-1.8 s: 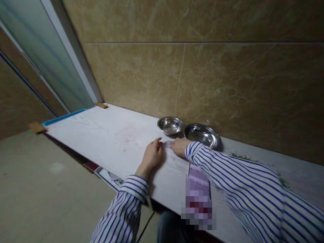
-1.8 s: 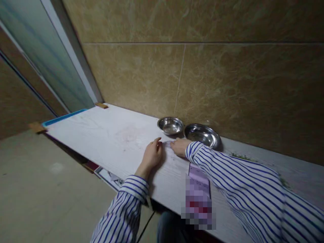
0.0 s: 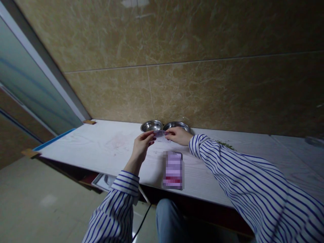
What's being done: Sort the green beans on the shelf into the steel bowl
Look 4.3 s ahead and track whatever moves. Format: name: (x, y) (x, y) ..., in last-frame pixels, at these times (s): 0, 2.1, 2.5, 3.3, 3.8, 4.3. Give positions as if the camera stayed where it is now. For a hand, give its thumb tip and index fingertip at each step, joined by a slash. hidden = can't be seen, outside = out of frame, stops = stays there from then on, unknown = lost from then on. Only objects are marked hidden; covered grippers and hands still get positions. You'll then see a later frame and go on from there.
large steel bowl: (177, 127) hidden (179, 127) (193, 137) (209, 155) (212, 166)
clear plastic scraper: (159, 134) (188, 123) (196, 123) (228, 135) (243, 143) (250, 152)
right hand: (165, 137)/(163, 136) (191, 121)/(190, 123) (199, 121)/(200, 123) (228, 129)/(230, 133) (250, 144)/(247, 147) (262, 154)/(258, 157)

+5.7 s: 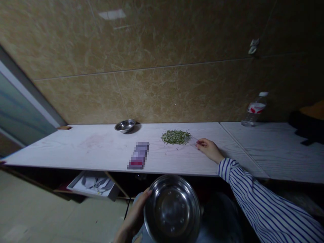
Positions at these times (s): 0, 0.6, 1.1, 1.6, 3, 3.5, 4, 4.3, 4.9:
large steel bowl: (172, 209) (169, 197) (172, 194) (173, 191) (174, 191) (173, 190) (174, 189) (172, 191) (175, 191)
clear plastic scraper: (192, 142) (194, 143) (195, 144) (196, 143) (191, 145) (190, 144) (188, 145) (186, 147) (183, 145)
left hand: (152, 189)/(158, 186) (149, 186)/(153, 181) (154, 182)/(156, 177) (156, 180)/(156, 175) (157, 178)/(157, 174) (156, 177)/(156, 174) (158, 176)/(158, 173) (155, 181)/(155, 176) (158, 184)/(157, 178)
right hand: (194, 145)/(197, 144) (199, 144)/(198, 144) (200, 146)/(197, 146) (201, 145)/(199, 145) (197, 146)/(195, 146) (196, 145)/(194, 146) (194, 147)/(192, 147) (192, 147)/(189, 147) (188, 147)/(186, 146)

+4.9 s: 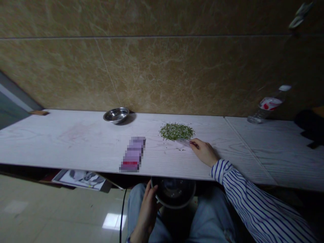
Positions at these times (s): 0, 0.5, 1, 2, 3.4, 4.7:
large steel bowl: (173, 191) (172, 190) (171, 189) (168, 190) (166, 191) (169, 192)
clear plastic scraper: (184, 142) (181, 142) (178, 142) (172, 150) (174, 150) (177, 159)
left hand: (155, 184)/(153, 176) (154, 184)/(152, 176) (152, 183)/(151, 175) (149, 184)/(148, 175) (150, 194)/(146, 184) (152, 195)/(150, 185)
right hand: (191, 145)/(187, 144) (188, 144)/(185, 142) (185, 143)/(182, 142) (180, 147)/(175, 148) (181, 154)/(177, 152) (184, 164)/(179, 161)

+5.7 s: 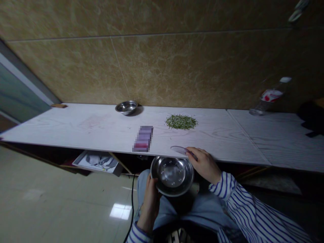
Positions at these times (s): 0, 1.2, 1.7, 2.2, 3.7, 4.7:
large steel bowl: (172, 175) hidden (178, 176) (179, 175) hidden (179, 175)
clear plastic scraper: (179, 150) (203, 113) (191, 115) (190, 120) (177, 112) (176, 123)
right hand: (188, 153)/(183, 151) (207, 116)/(206, 115) (196, 116)/(194, 116) (194, 121)/(191, 121) (183, 112)/(180, 112) (182, 122)/(178, 124)

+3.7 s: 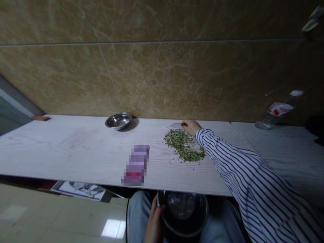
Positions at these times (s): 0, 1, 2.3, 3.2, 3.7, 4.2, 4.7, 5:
clear plastic scraper: (176, 126) (177, 140) (168, 129) (177, 145) (162, 137) (170, 150) (179, 154) (181, 129)
pile of green beans: (184, 145) (182, 147) (182, 147) (184, 151) (180, 152) (183, 153) (186, 153) (187, 150)
right hand: (184, 126)/(180, 126) (183, 139)/(178, 141) (174, 127)/(171, 127) (183, 141)/(179, 142) (168, 134)/(164, 134) (176, 143)/(173, 146) (186, 147)/(181, 149) (189, 129)/(185, 128)

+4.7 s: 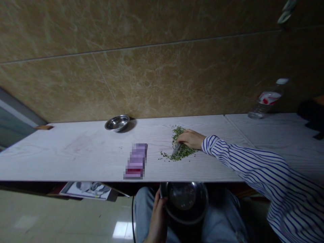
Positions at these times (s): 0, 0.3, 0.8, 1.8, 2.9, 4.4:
large steel bowl: (184, 201) (184, 201) (183, 201) (186, 201) (181, 203) (174, 201)
clear plastic scraper: (176, 148) (177, 125) (177, 126) (181, 144) (173, 142) (161, 161)
left hand: (165, 196)/(163, 185) (165, 196)/(163, 184) (164, 195)/(163, 184) (169, 199)/(165, 185) (162, 200)/(160, 187) (155, 201)/(154, 187)
right hand: (182, 141)/(177, 144) (184, 125)/(180, 125) (183, 125)/(180, 126) (190, 144)/(185, 144) (183, 144)/(179, 142) (168, 156)/(165, 158)

